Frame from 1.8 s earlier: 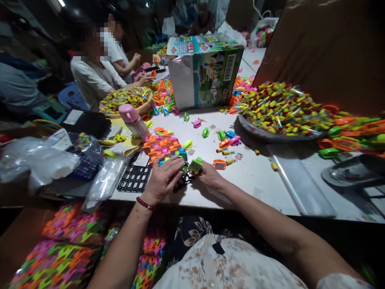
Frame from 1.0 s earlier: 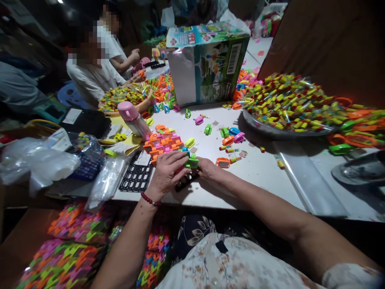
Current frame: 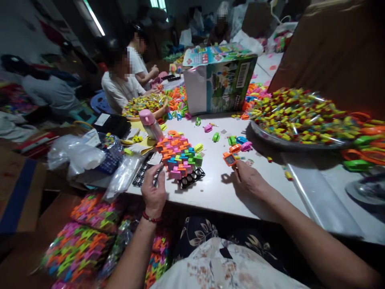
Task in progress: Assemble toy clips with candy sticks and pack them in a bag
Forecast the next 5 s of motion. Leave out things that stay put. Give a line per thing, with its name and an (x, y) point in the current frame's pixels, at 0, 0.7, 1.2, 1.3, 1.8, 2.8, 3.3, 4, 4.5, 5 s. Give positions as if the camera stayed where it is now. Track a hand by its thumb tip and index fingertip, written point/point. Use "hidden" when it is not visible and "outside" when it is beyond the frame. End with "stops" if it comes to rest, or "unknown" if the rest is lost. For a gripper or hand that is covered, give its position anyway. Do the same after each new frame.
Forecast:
orange toy clip with candy stick: (229, 159) (187, 182) (181, 183) (179, 183) (180, 185) (176, 179) stops
orange toy clip: (235, 149) (235, 149) (235, 149) (235, 149) (235, 149) (235, 149) (236, 159) (238, 182) stops
candy stick with yellow cap: (236, 160) (236, 160) (236, 160) (236, 160) (236, 160) (253, 164) (266, 159) (258, 174) (257, 180) (255, 182)
left hand: (164, 173)/(164, 165) (182, 189)/(184, 184) (181, 187)/(180, 186) (180, 188)/(179, 186) (186, 186)/(182, 189) (232, 158)/(231, 154) unknown
right hand: (234, 171)/(231, 170) (188, 189)/(185, 189) (183, 187)/(182, 184) (183, 187)/(182, 184) (202, 189)/(198, 186) (247, 163)/(241, 160) (257, 161)/(250, 158) (251, 177)/(242, 177) (246, 186)/(241, 182) (245, 186)/(242, 184)

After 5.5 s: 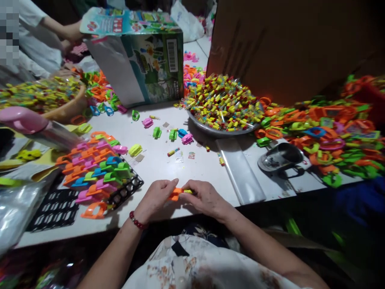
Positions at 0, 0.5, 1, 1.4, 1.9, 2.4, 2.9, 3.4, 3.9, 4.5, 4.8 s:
orange toy clip: (176, 194) (173, 181) stops
pink toy clip: (187, 139) (187, 139) (182, 152) (175, 171) (180, 183) (182, 182) (200, 166) (202, 167) stops
blue toy clip: (182, 133) (182, 133) (182, 133) (182, 133) (182, 133) (182, 133) (182, 133) (184, 144) (182, 141) (176, 185) (180, 187)
candy stick with yellow cap: (188, 192) (188, 184) stops
candy stick with yellow cap: (221, 161) (216, 160) (209, 159) (193, 164) (193, 179) (197, 181) (209, 172) (218, 166) stops
candy stick with yellow cap: (173, 153) (173, 153) (173, 153) (173, 153) (173, 153) (173, 153) (173, 153) (192, 161) (205, 156) (191, 172) (189, 183)
left hand: (179, 178)/(171, 194) (182, 145)/(181, 146) unknown
right hand: (184, 192)/(184, 189) (219, 161)/(216, 163) (207, 160)/(207, 158) (194, 166)/(187, 160) (193, 177)/(186, 177) (189, 185)/(190, 184) (203, 168)/(202, 164) (194, 163)/(188, 159) (201, 158)/(197, 152) (190, 176)/(183, 172) (189, 182)/(182, 180)

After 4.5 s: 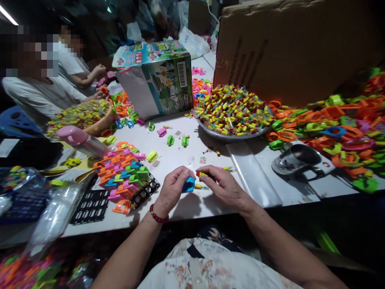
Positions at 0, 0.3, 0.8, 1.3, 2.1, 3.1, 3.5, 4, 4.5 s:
blue toy clip: (188, 185) (192, 187) (197, 189) (201, 183) (205, 176) stops
green toy clip: (185, 141) (185, 141) (185, 141) (185, 141) (183, 136) (184, 189) (187, 193) (187, 195) (165, 220)
candy stick with yellow cap: (202, 174) (201, 184) (205, 187) (204, 190) (218, 181) stops
candy stick with yellow cap: (218, 153) (218, 153) (218, 153) (218, 153) (217, 152) (197, 186) (199, 191) (200, 193) (179, 214)
left hand: (189, 170)/(193, 179) (191, 170)/(193, 184) (196, 175)/(192, 189) (199, 177)/(194, 188) (187, 139)/(184, 142) (196, 194)/(194, 189) (200, 199)/(194, 194) (192, 196)/(189, 199) (176, 224)/(170, 217)
right hand: (201, 177)/(195, 174) (200, 183)/(194, 182) (199, 193)/(200, 191) (201, 193)/(206, 196) (216, 159)/(217, 158) (199, 187)/(192, 183) (200, 188)/(195, 193) (195, 198)/(195, 196) (181, 216)/(186, 218)

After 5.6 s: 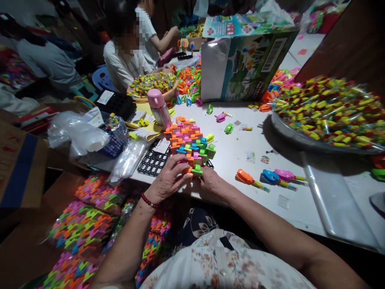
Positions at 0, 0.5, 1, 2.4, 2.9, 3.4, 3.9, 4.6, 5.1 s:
orange toy clip: (244, 177) (244, 177) (223, 169) (203, 164) (206, 166) (206, 166) hidden hidden hidden
pink toy clip: (285, 175) (285, 175) (285, 175) (285, 175) (285, 175) (285, 175) (285, 175) (285, 175) (275, 164)
blue toy clip: (269, 177) (269, 177) (269, 177) (269, 177) (269, 177) (251, 163) (212, 162) (215, 158) (215, 158)
candy stick with yellow cap: (286, 185) (286, 185) (286, 185) (286, 185) (267, 180) (247, 175) hidden hidden hidden
left hand: (189, 176)/(192, 168) (191, 172)/(200, 162) (195, 174)/(205, 165) (197, 172)/(210, 161) (198, 171)/(210, 160) (200, 172)/(209, 161) (201, 173)/(209, 162) (202, 169)/(215, 158) (210, 168)/(221, 154)
right hand: (197, 176)/(190, 173) (219, 179)/(217, 168) (226, 180)/(222, 178) (202, 172)/(198, 169) (284, 183)/(285, 178) (246, 178)/(244, 176) (211, 171)/(204, 168) (233, 167)/(229, 160) (263, 170)/(260, 169)

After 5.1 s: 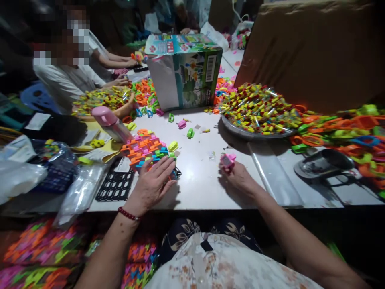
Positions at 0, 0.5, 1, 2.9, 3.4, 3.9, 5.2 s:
pink toy clip: (227, 161) (178, 167) (176, 171) (176, 161) stops
clear plastic bag: (276, 175) (276, 175) (276, 175) (276, 175) (277, 165) (286, 172) (266, 156)
right hand: (221, 168)/(220, 168) (181, 176)/(176, 176) (177, 177)/(175, 178) (211, 163)/(216, 148) (266, 173)/(262, 176) (296, 155)/(291, 160) (270, 169)/(270, 174)

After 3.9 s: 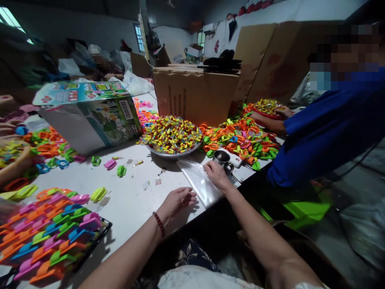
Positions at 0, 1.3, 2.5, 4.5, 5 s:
black rack filled with colorful toy clips: (51, 235) (51, 235) (51, 235) (115, 256) (116, 266)
green toy clip with candy stick: hidden hidden hidden (145, 249) (148, 262)
orange toy clip with candy stick: (47, 275) (47, 275) (47, 275) outside outside
pink toy clip: (90, 220) (90, 220) hidden (127, 272) (130, 286)
blue toy clip: (78, 236) hidden hidden outside outside
green toy clip: (62, 257) (62, 257) hidden hidden outside
clear plastic bag: (202, 181) (174, 178) (148, 219) (90, 203) (97, 201)
left hand: (192, 189)/(193, 190) (177, 184)/(171, 197) (117, 196)/(121, 198) (89, 244)/(92, 242) (94, 241)/(94, 243)
right hand: (205, 165)/(205, 169) (182, 187)/(187, 189) (155, 196)/(157, 199) (114, 221)/(121, 218) (120, 216)/(124, 213)

